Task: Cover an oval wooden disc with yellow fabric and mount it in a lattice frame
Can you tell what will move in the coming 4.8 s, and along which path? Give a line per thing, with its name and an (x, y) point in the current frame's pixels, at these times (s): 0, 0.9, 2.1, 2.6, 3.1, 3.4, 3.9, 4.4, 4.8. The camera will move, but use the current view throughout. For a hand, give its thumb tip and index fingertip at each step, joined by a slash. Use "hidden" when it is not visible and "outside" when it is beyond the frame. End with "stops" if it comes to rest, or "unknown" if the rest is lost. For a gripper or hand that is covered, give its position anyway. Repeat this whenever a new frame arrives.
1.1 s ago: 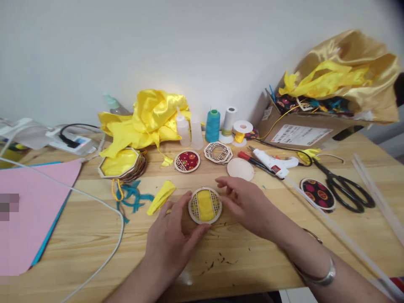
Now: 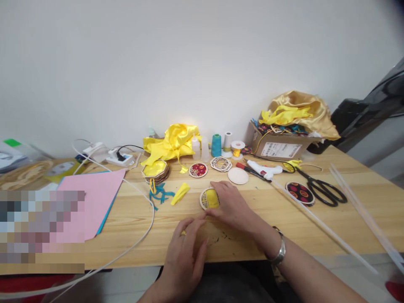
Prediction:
small oval piece of yellow fabric: (180, 194) (180, 194) (180, 194) (180, 194) (180, 194) (185, 189) (184, 193) (184, 180) (186, 181)
left hand: (200, 239)/(204, 218) (202, 207)/(202, 192) unknown
right hand: (206, 211)/(210, 184) (211, 211)/(211, 188) (223, 185)/(224, 176) (227, 184)/(225, 178) (214, 201)/(220, 210) (214, 202)/(220, 211) (234, 184)/(232, 185) (222, 197)/(216, 182) (234, 192)/(224, 184)

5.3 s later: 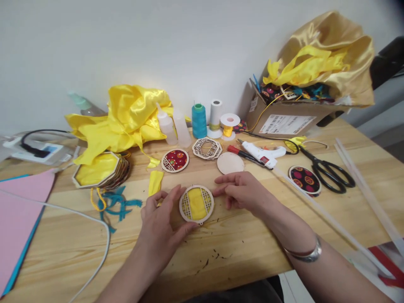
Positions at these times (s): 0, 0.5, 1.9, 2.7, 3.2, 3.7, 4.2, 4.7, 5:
right hand: (223, 194)/(214, 184) (226, 195)/(213, 183) (211, 211)/(197, 190) (210, 212)/(197, 190) (207, 216)/(196, 187) (207, 217)/(195, 189) (207, 217)/(195, 189) (208, 217)/(198, 183) (214, 216)/(204, 181)

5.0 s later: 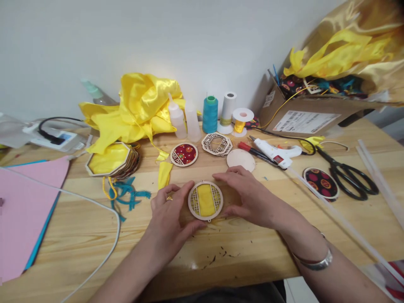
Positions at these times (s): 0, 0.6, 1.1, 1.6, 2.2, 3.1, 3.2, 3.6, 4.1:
small oval piece of yellow fabric: (164, 174) (164, 174) (164, 174) (164, 174) (164, 174) (168, 185) (176, 193) (164, 195) (149, 196)
left hand: (200, 216)/(192, 184) (199, 214)/(193, 184) (200, 214)/(193, 183) (199, 216)/(193, 185) (191, 211)/(192, 187) (167, 197)/(165, 182) (165, 198)/(166, 188) (156, 194)/(155, 174) (201, 213)/(191, 180)
right hand: (222, 212)/(214, 177) (220, 213)/(209, 183) (218, 211)/(208, 185) (217, 210)/(209, 186) (220, 207)/(215, 180) (236, 173)/(239, 165) (237, 172)/(239, 166) (222, 186)/(219, 177) (224, 177)/(220, 177)

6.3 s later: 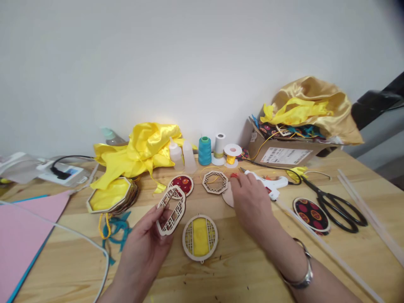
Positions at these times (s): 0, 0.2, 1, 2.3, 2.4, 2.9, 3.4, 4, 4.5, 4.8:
octagonal wooden lattice frame with rectangular opening: (177, 212) (173, 211) (174, 212) (218, 184) (211, 190) (183, 206) (185, 204) (184, 200) (167, 187) (167, 187)
octagonal wooden lattice frame with wide opening: (215, 183) (215, 183) (215, 183) (215, 183) (215, 183) (215, 182) (218, 181) (213, 176) (213, 179) (197, 197)
white hot glue gun: (270, 184) (278, 181) (268, 174) stops
black marker with red cap: (247, 184) (247, 184) (243, 181) (261, 186) stops
right hand: (237, 189)/(232, 189) (251, 179)/(247, 181) (252, 181)/(248, 186) (227, 178)/(228, 182) (221, 184)/(222, 188) (220, 192)/(218, 182) (225, 188)/(222, 189) (220, 189)/(216, 187) (219, 192)/(213, 190) (212, 207)/(205, 207)

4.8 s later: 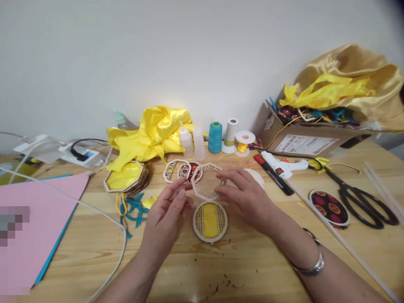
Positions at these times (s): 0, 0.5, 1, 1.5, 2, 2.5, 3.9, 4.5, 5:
round wooden lattice frame with yellow fabric and plain back: (210, 221) (210, 221) (210, 221) (210, 221) (210, 221) (210, 221) (210, 221) (214, 227) (221, 224)
octagonal wooden lattice frame with wide opening: (208, 182) (205, 200) (225, 178) (218, 172) stops
left hand: (185, 191)/(185, 179) (194, 196)/(194, 189) (184, 190)/(183, 184) (212, 219)/(203, 190) (218, 241)/(206, 189) (197, 210)/(186, 188) (182, 222)/(190, 215) (208, 225)/(209, 214) (194, 242)/(213, 238)
right hand: (222, 193)/(215, 192) (211, 222)/(207, 179) (223, 190)/(229, 164) (228, 174)/(234, 156) (230, 181)/(229, 167) (244, 210)/(239, 199) (248, 220)/(243, 206) (250, 226)/(243, 211) (241, 223)/(238, 212)

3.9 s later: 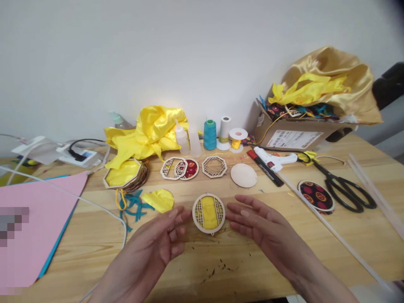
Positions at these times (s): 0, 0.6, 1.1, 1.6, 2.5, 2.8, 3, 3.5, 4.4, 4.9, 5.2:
small oval piece of yellow fabric: (158, 200) (158, 200) (158, 200) (158, 200) (159, 196) (168, 201) (168, 206) (167, 222) (184, 225) (176, 220) (187, 215)
translucent plastic glue bottle: (194, 141) (194, 141) (194, 141) (194, 141) (194, 141) (194, 141) (194, 141) (192, 139) (208, 206) (216, 209) (243, 173)
left hand: (180, 212)/(187, 207) (204, 213)/(205, 205) (191, 230)/(209, 225) (195, 223)/(203, 218) (171, 208)/(168, 207) (162, 199)/(164, 197) unknown
right hand: (240, 208)/(236, 197) (241, 212)/(237, 201) (234, 210)/(231, 203) (228, 215)/(226, 201) (232, 225)/(229, 232) (231, 215)/(227, 224) (224, 189)/(222, 198) (189, 147)/(196, 137) (212, 204)/(208, 199) (222, 203)/(209, 193) (228, 184)/(232, 173)

